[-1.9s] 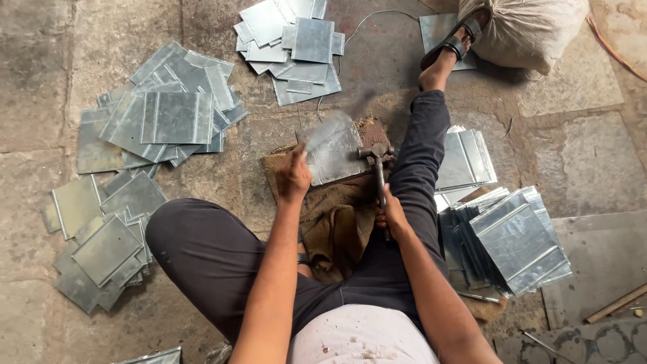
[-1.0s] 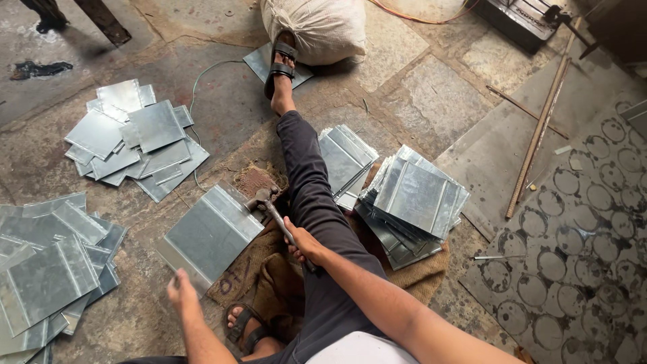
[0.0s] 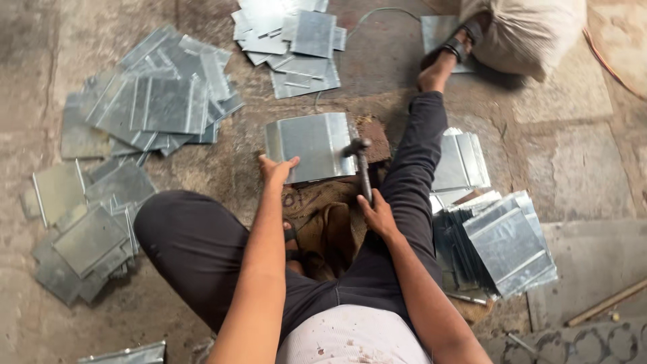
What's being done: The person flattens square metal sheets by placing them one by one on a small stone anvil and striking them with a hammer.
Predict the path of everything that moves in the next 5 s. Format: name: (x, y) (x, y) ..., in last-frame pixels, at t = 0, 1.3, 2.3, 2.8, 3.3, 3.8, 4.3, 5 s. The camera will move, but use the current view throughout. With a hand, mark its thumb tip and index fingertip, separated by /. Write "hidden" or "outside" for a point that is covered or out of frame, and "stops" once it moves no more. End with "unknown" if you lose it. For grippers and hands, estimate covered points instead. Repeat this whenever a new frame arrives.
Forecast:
ball-peen hammer: (363, 169) (366, 182) (477, 225) (549, 166) (392, 149) (391, 167) (457, 159) (455, 176)
square metal sheet: (311, 148) (329, 146) (328, 144) (329, 142) (329, 142) (330, 147) (329, 151) (329, 154)
left hand: (297, 160)/(268, 157) (312, 157)/(285, 165) (314, 153)/(285, 158) (314, 153)/(286, 158) (314, 153)/(285, 157) (314, 157)/(289, 162) (312, 158)/(286, 164) (312, 162)/(284, 168)
right hand: (359, 198)/(365, 200) (366, 216)/(372, 217) (428, 225)/(413, 215) (474, 206)/(452, 191) (396, 186)/(397, 197) (391, 192)/(392, 199) (413, 182)/(403, 179) (415, 189)/(405, 175)

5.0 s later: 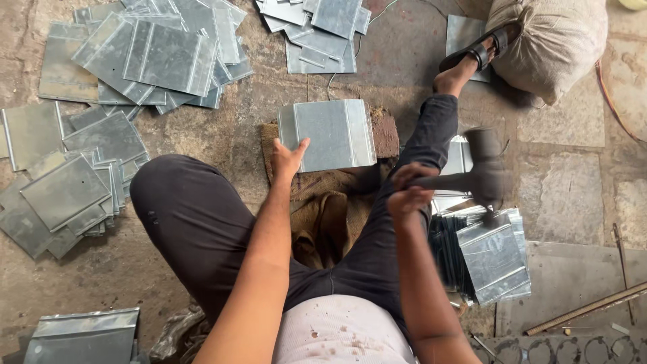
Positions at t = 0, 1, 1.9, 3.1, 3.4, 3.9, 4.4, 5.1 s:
ball-peen hammer: (460, 182) (414, 100) (392, 104) (372, 143) (376, 152) (376, 165) (380, 171) (385, 167)
square metal sheet: (326, 135) (332, 140) (330, 131) (326, 120) (327, 118) (302, 111) (320, 133) (308, 125)
left hand: (308, 140)/(276, 140) (315, 144)/(280, 141) (312, 138)/(282, 139) (307, 126)/(286, 132) (307, 121)/(285, 127) (282, 131)/(266, 140) (333, 170)/(327, 178) (285, 133)/(270, 137)
right hand: (420, 187)/(410, 172) (415, 150)/(403, 162) (388, 139)/(386, 138) (380, 170)/(380, 178) (379, 182)/(380, 191) (383, 193)/(374, 209) (389, 190)/(375, 208) (383, 194)/(374, 201)

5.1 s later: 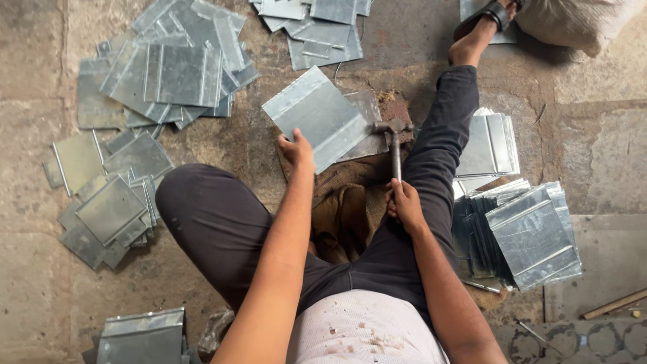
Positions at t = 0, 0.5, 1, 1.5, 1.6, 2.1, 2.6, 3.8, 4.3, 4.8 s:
ball-peen hammer: (395, 152) (389, 146) (390, 150) (397, 145) (391, 151) (567, 190) (412, 123) (379, 145) (484, 170) (452, 89)
square metal sheet: (316, 118) (329, 111) (334, 119) (330, 113) (328, 114) (330, 113) (329, 108) (335, 123) (341, 125) (341, 133)
left hand: (295, 129)/(282, 135) (316, 135)/(293, 145) (319, 129)/(279, 102) (316, 125)/(286, 128) (315, 123)/(286, 128) (315, 119)/(287, 124) (314, 119)/(284, 122) (320, 125)/(294, 126) (322, 130)/(294, 133) (324, 137)/(292, 136)
right hand: (395, 179)/(387, 187) (382, 183)/(387, 185) (387, 181)/(388, 183) (398, 182)/(393, 188) (393, 184)/(387, 195) (487, 214)/(452, 183) (410, 170)/(404, 182) (393, 174)/(392, 185) (440, 187)/(426, 173) (450, 155)/(425, 162)

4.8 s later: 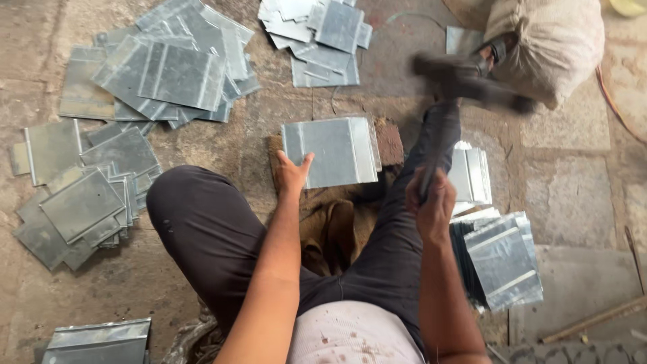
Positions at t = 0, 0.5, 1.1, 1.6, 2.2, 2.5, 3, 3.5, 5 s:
ball-peen hammer: (445, 121) (388, 138) (373, 145) (444, 139) (369, 125) (363, 135) (369, 127) (370, 146) (365, 157)
square metal sheet: (329, 153) (329, 154) (327, 153) (327, 155) (327, 151) (324, 140) (314, 130) (316, 134) (317, 138)
left hand: (312, 155)/(280, 152) (310, 155)/(277, 153) (310, 154)/(278, 151) (307, 156)/(281, 159) (307, 152)/(281, 156) (304, 142)/(277, 145) (303, 133)/(270, 135) (299, 137)/(273, 141) (302, 153)/(272, 145)
right hand: (441, 179)/(416, 184) (395, 180)/(387, 195) (380, 176)/(377, 189) (415, 169)/(404, 169) (382, 152)/(383, 164) (377, 162)/(377, 170) (383, 171)/(378, 184) (377, 177)/(376, 190) (368, 185)/(367, 195)

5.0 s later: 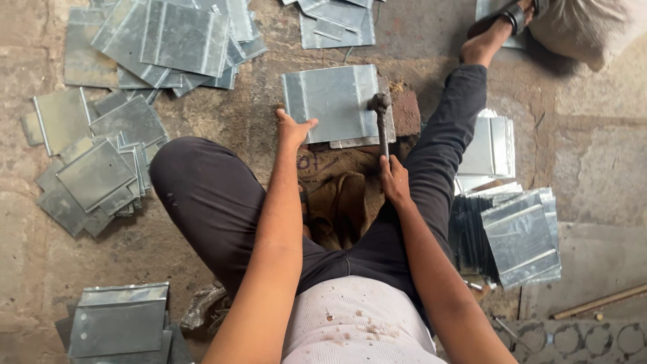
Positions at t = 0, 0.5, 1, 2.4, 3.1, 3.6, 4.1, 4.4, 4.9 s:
ball-peen hammer: (382, 126) (394, 140) (382, 153) (386, 153) (401, 151) (393, 151) (400, 128) (351, 140) (380, 159)
square metal sheet: (332, 104) (336, 103) (332, 105) (335, 104) (356, 104) (356, 103) (359, 102) (359, 102) (324, 98)
left hand: (316, 120)/(284, 110) (321, 118)/(285, 109) (319, 119)/(283, 111) (293, 105)/(292, 107) (328, 114)/(312, 112) (324, 119)/(316, 123) (327, 118)/(316, 122) (326, 117)/(312, 122) (299, 109)/(281, 112)
right hand: (384, 156)/(382, 167) (393, 166)/(385, 175) (383, 177)/(382, 187) (388, 176)/(387, 188) (397, 172)/(393, 184) (394, 172)/(386, 185) (394, 169)/(380, 173) (360, 159)/(363, 170) (385, 182)/(381, 196)

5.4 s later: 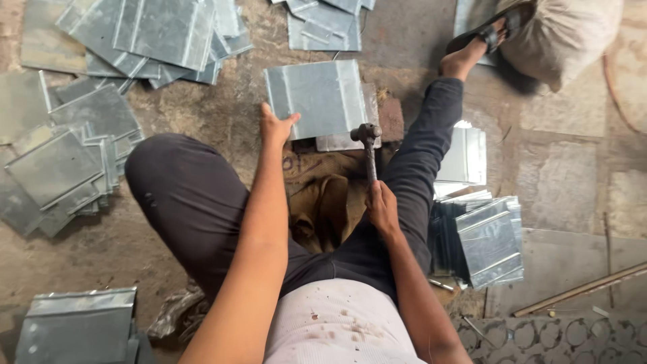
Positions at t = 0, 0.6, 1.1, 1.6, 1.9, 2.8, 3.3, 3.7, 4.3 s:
ball-peen hammer: (370, 156) (486, 166) (414, 106) (374, 115) (373, 115) (360, 133) (358, 145) stops
square metal sheet: (315, 99) (318, 106) (322, 103) (321, 110) (317, 108) (282, 97) (203, 2) stops
square metal sheet: (489, 244) (489, 244) (489, 244) (489, 244) (489, 244) (489, 244) (489, 244) (489, 244) (463, 243)
left hand: (298, 116)/(265, 104) (299, 120)/(276, 113) (302, 117)/(275, 108) (299, 117)/(267, 103) (295, 121)/(273, 113) (234, 110)/(234, 116) (258, 125)/(228, 118) (257, 136)/(246, 136) (271, 136)/(262, 137)
right hand: (378, 183)/(370, 196) (459, 186)/(435, 174) (411, 146)/(399, 159) (381, 145)/(378, 160) (381, 142)/(375, 155) (364, 164)/(371, 149) (365, 174)/(371, 162) (447, 194)/(483, 191) (474, 193)/(477, 187)

